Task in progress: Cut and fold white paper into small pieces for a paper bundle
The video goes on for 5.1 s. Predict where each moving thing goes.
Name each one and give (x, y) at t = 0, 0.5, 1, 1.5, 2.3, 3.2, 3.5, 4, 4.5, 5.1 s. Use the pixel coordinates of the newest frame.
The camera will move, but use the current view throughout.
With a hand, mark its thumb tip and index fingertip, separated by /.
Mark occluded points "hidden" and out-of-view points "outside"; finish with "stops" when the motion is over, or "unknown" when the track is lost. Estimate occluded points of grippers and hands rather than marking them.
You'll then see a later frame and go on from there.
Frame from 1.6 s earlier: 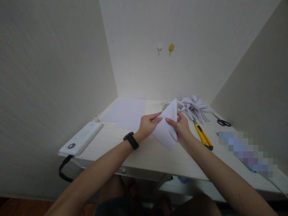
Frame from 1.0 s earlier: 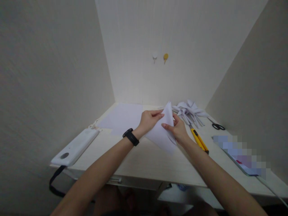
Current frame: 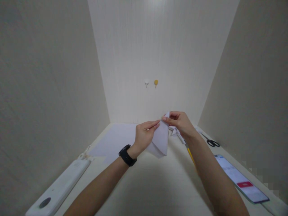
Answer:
left hand: (159, 124)/(161, 121) (161, 126)/(162, 122) (159, 124)/(161, 121) (159, 124)/(163, 120) (160, 124)/(162, 120) (159, 121)/(160, 115) (161, 121)/(163, 116) (160, 121)/(162, 116) stops
right hand: (162, 119)/(163, 120) (163, 118)/(167, 122) (162, 116)/(165, 117) (163, 116)/(166, 117) (162, 115)/(164, 117) (161, 115)/(159, 118) (163, 115)/(161, 119) (163, 116)/(162, 119) (164, 115)/(165, 115) (164, 115)/(167, 115)

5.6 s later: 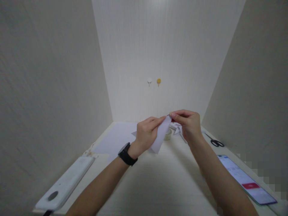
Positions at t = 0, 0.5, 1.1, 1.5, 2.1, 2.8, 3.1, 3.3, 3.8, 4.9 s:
folded white paper sheet: (161, 133) (161, 142) (161, 145) (163, 139) (164, 140) (163, 139) (163, 139) (163, 137) (163, 139) (161, 137)
left hand: (159, 123)/(167, 118) (163, 123)/(169, 119) (162, 121)/(167, 117) (159, 117)/(161, 113) (162, 118)/(162, 113) (163, 119)/(165, 114) (164, 121)/(166, 116) (164, 122)/(166, 117) (165, 124)/(167, 120) (160, 119)/(160, 114)
right hand: (169, 114)/(171, 114) (171, 113)/(173, 114) (169, 112)/(170, 115) (162, 116)/(162, 119) (164, 115)/(165, 119) (166, 113)/(166, 117) (169, 113)/(170, 113) (169, 114)/(171, 114) (171, 114)/(172, 114) (163, 119)/(164, 122)

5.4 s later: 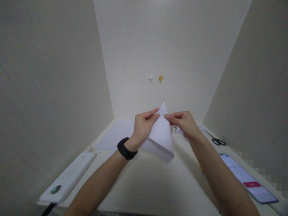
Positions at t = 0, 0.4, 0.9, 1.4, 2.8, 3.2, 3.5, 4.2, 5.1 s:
folded white paper sheet: (161, 134) (162, 130) (160, 129) (160, 130) (152, 141) (148, 144) (147, 144) (145, 142) (146, 142)
left hand: (160, 115)/(159, 110) (159, 113)/(158, 108) (158, 112)/(157, 110) (157, 110)/(154, 109) (152, 122)/(148, 127) (149, 126)/(146, 131) (148, 126)/(144, 132) (142, 124)/(139, 129) (141, 125)/(140, 128)
right hand: (163, 116)/(164, 120) (163, 116)/(165, 121) (163, 116)/(164, 121) (163, 116)/(164, 123) (156, 133)/(162, 140) (154, 141)/(161, 147) (153, 142)/(159, 148) (157, 139)/(160, 144) (166, 141)/(165, 142)

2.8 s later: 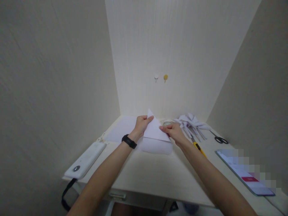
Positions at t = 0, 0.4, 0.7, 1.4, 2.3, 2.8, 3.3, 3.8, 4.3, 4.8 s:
folded white paper sheet: (155, 134) (151, 137) (150, 137) (149, 135) (149, 135) (162, 149) (167, 156) (171, 162) (174, 159) (173, 157)
left hand: (156, 117)/(152, 122) (153, 121)/(150, 126) (151, 121)/(148, 126) (146, 119)/(143, 124) (145, 120)/(144, 123) (154, 127)/(153, 130) (153, 133)/(151, 134) (158, 152)/(158, 152) (155, 150)/(155, 150) (157, 141)/(156, 142)
right hand: (159, 127)/(164, 134) (157, 134)/(163, 140) (156, 136)/(161, 142) (159, 133)/(162, 138) (167, 135)/(167, 136) (161, 139)/(164, 142) (165, 145)/(167, 147) (163, 151)/(165, 153) (169, 149)/(173, 151) (167, 146)/(173, 148)

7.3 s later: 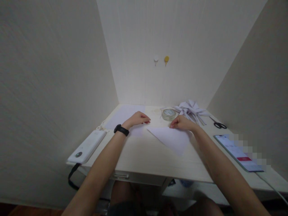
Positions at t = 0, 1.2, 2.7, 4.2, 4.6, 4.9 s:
folded white paper sheet: (172, 138) (158, 118) (163, 129) (154, 115) (161, 119) (162, 123)
left hand: (150, 122)/(150, 124) (149, 116)/(148, 117) (155, 125)/(154, 125) (153, 110)/(151, 113) (160, 118)/(162, 118) (162, 121)/(163, 121)
right hand: (170, 128)/(172, 130) (178, 108)/(174, 111) (165, 126)/(164, 124) (162, 124)/(164, 110) (168, 118)/(166, 113) (167, 119)/(166, 117)

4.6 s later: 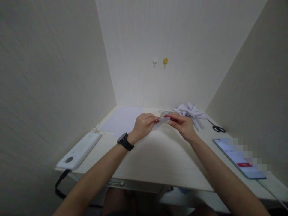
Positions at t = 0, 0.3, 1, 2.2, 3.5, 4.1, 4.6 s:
folded white paper sheet: (160, 122) (161, 126) (160, 132) (159, 137) (157, 137) stops
left hand: (159, 121)/(161, 121) (161, 124)/(162, 124) (167, 129)/(164, 125) (168, 132)/(165, 130) (165, 130)/(163, 127) (166, 131)/(163, 130) (163, 128)/(158, 129)
right hand: (167, 122)/(165, 116) (166, 123)/(166, 120) (168, 122)/(167, 121) (168, 121)/(168, 123) (162, 124)/(164, 129) (164, 122)/(165, 127) (161, 127)/(165, 131)

